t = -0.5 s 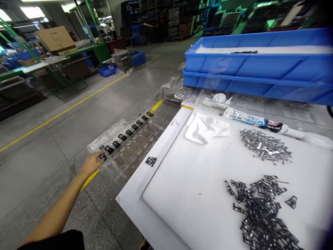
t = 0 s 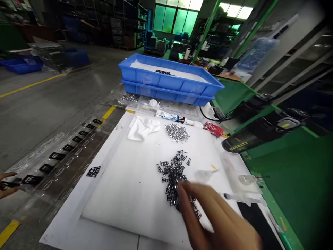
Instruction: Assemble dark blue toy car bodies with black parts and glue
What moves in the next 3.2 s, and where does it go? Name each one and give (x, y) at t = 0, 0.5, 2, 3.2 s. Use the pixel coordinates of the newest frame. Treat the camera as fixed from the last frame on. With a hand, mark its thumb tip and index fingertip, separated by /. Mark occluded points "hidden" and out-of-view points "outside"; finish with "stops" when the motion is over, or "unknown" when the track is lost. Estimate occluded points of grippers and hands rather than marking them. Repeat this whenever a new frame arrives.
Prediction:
dark blue toy car body: hidden hidden (177, 209) (176, 224)
small silver pin part: hidden hidden (184, 208) (174, 203)

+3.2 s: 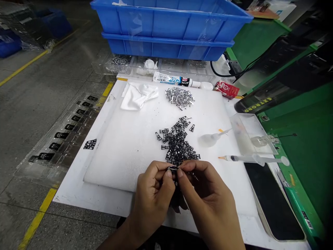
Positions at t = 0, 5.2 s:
dark blue toy car body: (175, 186) (172, 176)
left hand: (173, 168)/(176, 171) (184, 171)/(185, 176)

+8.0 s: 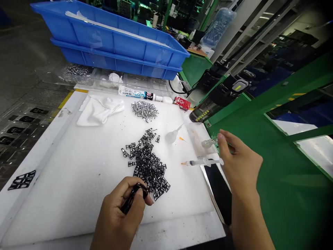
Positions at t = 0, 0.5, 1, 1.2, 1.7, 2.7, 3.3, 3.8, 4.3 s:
dark blue toy car body: (133, 198) (144, 190) (144, 191) (144, 190) (144, 190) (143, 189) (142, 185) (140, 189) (141, 189)
clear syringe with orange tip: (205, 162) (222, 156) (184, 166) (180, 167) (181, 169) (187, 175) (194, 172) (199, 171) (187, 176)
thin metal glue needle: (221, 141) hidden hidden hidden (207, 140) stops
left hand: (146, 183)/(149, 194) (133, 180)/(141, 162) (138, 185)/(142, 164) (140, 184)/(143, 165) (140, 183)/(143, 164) (139, 182)/(141, 163) (135, 180)/(139, 161) (134, 183)/(140, 162) (135, 183)/(139, 161)
right hand: (226, 137)/(230, 130) (208, 158)/(207, 154) (207, 141)/(179, 163) (192, 147)/(178, 166) (190, 149)/(176, 169) (197, 154)/(179, 176) unknown

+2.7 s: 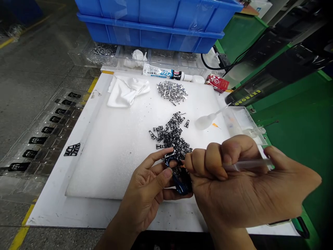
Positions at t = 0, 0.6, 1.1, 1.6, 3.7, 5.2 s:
dark blue toy car body: (178, 174) (175, 169) (175, 172) (175, 173) (172, 169) (175, 171)
clear syringe with orange tip: (237, 166) (246, 164) (255, 163) (234, 167) (252, 150) (252, 150)
left hand: (174, 166)/(173, 148) (168, 163)/(170, 146) (167, 166)/(173, 146) (168, 166)/(172, 145) (165, 164)/(167, 145) (171, 164)/(171, 147)

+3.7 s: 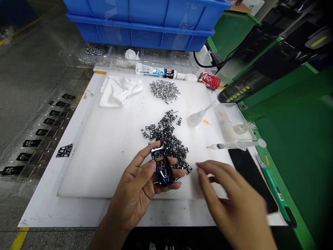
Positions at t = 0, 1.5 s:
right hand: (201, 179)/(198, 171) (179, 183)/(173, 173)

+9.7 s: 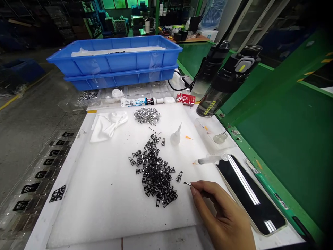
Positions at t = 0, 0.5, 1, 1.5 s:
dark blue toy car body: hidden hidden (150, 239) (157, 246)

